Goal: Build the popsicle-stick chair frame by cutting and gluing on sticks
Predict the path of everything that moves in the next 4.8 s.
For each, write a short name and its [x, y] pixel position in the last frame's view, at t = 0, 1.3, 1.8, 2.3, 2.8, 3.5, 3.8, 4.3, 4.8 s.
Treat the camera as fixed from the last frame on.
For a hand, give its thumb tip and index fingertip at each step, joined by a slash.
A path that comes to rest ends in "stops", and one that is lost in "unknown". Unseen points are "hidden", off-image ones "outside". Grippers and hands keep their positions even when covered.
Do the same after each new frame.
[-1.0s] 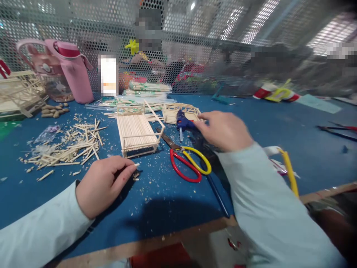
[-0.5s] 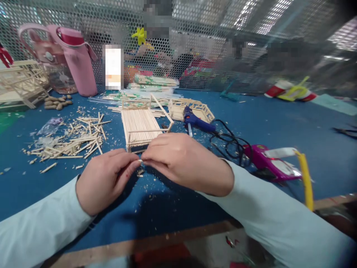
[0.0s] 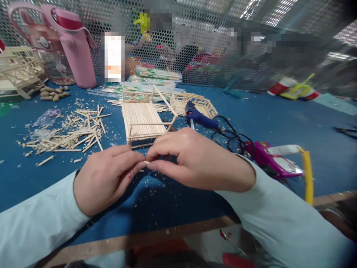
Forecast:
short wooden stick piece: [147, 162] [146, 165] [150, 135] [141, 133] [140, 134] [142, 134] [141, 133] hidden hidden
left hand: [142, 163]/[144, 164] [148, 166]/[146, 178] [131, 148]/[122, 151] [130, 148]/[129, 135] [131, 148]/[130, 135] [128, 147]/[127, 134] [129, 145]/[132, 127] [129, 144]/[135, 130] [129, 145]/[137, 132]
right hand: [149, 162]/[147, 167] [146, 171]/[146, 169] [149, 136]/[148, 137] [142, 133]/[138, 134] [143, 133]/[138, 134] [151, 134]/[143, 131] [156, 138]/[142, 132] [151, 137]/[133, 129] [151, 136]/[132, 127]

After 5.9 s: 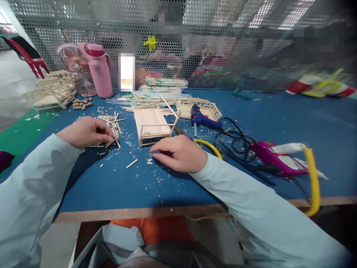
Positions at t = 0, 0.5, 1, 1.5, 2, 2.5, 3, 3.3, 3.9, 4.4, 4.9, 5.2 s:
blue hot glue gun: [202, 119] [202, 119] [202, 119] [202, 119] [202, 119] [202, 119] [201, 118] [206, 110] [181, 127] stops
short wooden stick piece: hidden hidden [106, 152] [122, 165] [162, 150] [165, 164] hidden hidden hidden hidden hidden hidden
left hand: [116, 137]/[114, 140] [130, 144]/[128, 150] [107, 151]/[106, 151] [123, 163]/[119, 169] [166, 151]/[162, 154] [170, 163]/[166, 168] [162, 161]/[155, 169] [140, 143]/[139, 153] [133, 132]/[138, 141] stops
right hand: [154, 154]/[149, 153] [154, 155]/[148, 155] [154, 156]/[149, 155] [152, 156]/[147, 155] [165, 149]/[162, 146] [213, 113]/[207, 110] [209, 127]/[206, 117] [205, 118]/[205, 113] [186, 139]/[180, 133] [184, 137]/[176, 129] [182, 138]/[174, 136] [184, 137]/[178, 130]

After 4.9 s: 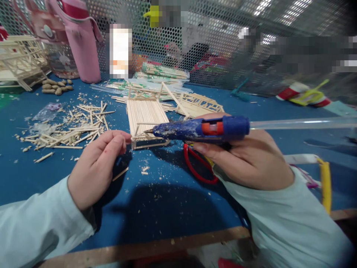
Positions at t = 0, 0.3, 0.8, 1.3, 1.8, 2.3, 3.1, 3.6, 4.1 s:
blue hot glue gun: [201, 129] [201, 130] [233, 104] [209, 112] [214, 113] stops
short wooden stick piece: hidden hidden [134, 154] [144, 158] [144, 160] [148, 157] [162, 141] [159, 140] [159, 140]
left hand: [124, 132]/[130, 142] [123, 132]/[129, 143] [139, 153]/[136, 153] [148, 157]/[148, 167] [157, 153]/[139, 179] [137, 144]/[131, 154] [146, 151]/[146, 142] [147, 152]/[146, 142] [145, 152]/[144, 139]
right hand: [193, 144]/[183, 140] [196, 143]/[189, 133] [227, 112]/[225, 109] [214, 112]/[209, 100] [144, 162]/[135, 161] [148, 157]/[151, 160] [167, 138]/[163, 147] [162, 138]/[161, 144] [162, 144]/[164, 140]

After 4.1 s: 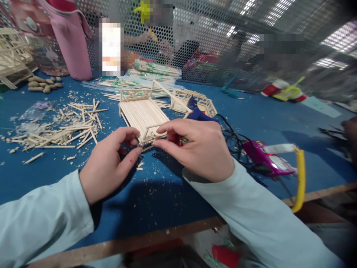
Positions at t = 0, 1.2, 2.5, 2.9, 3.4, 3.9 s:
wooden stick chair frame: [144, 116] [153, 119] [151, 120] [151, 120] [147, 117] [146, 118]
left hand: [139, 148]/[138, 136] [141, 140]/[130, 102] [137, 136]/[136, 126] [131, 132]/[124, 109] [132, 140]/[131, 134] [118, 126]/[116, 121]
right hand: [156, 139]/[157, 135] [170, 125]/[161, 129] [169, 125]/[161, 129] [169, 126]/[161, 129] [170, 122]/[161, 124] [147, 165]/[140, 164]

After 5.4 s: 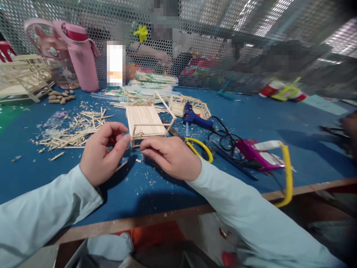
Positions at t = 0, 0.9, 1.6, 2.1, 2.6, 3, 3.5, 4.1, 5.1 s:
red and yellow handled scissors: [190, 144] [183, 146] [178, 185] [162, 176] [182, 173] [202, 171] [201, 176] [198, 187] [198, 187]
short wooden stick piece: hidden [143, 149] [144, 152] [140, 155] [142, 150] [148, 158] [143, 151] [140, 149] [137, 128]
left hand: [128, 138]/[128, 133] [144, 151]/[142, 151] [149, 155]/[144, 157] [148, 161]/[136, 166] [147, 153]/[143, 154] [151, 161]/[149, 160] [142, 150]/[142, 155] [140, 149]/[140, 153] [140, 129]/[131, 111]
right hand: [142, 152]/[140, 156] [186, 154]/[187, 149] [162, 189]/[166, 168] [141, 191]/[152, 163] [162, 173]/[169, 160] [206, 176]/[201, 164] [144, 156]/[145, 152] [144, 148]/[144, 153] [145, 129]/[139, 131]

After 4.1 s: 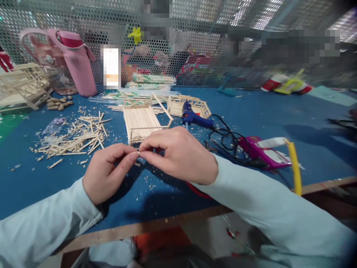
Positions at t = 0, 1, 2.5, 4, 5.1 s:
short wooden stick piece: [138, 153] [136, 132] hidden hidden hidden
left hand: [137, 153]/[138, 157] [137, 133]/[127, 115] [136, 133]/[128, 121] [137, 133]/[131, 123] [138, 135]/[131, 124]
right hand: [141, 152]/[142, 157] [142, 133]/[136, 134] [155, 121]/[145, 108] [152, 128]/[144, 128] [141, 129]/[125, 113]

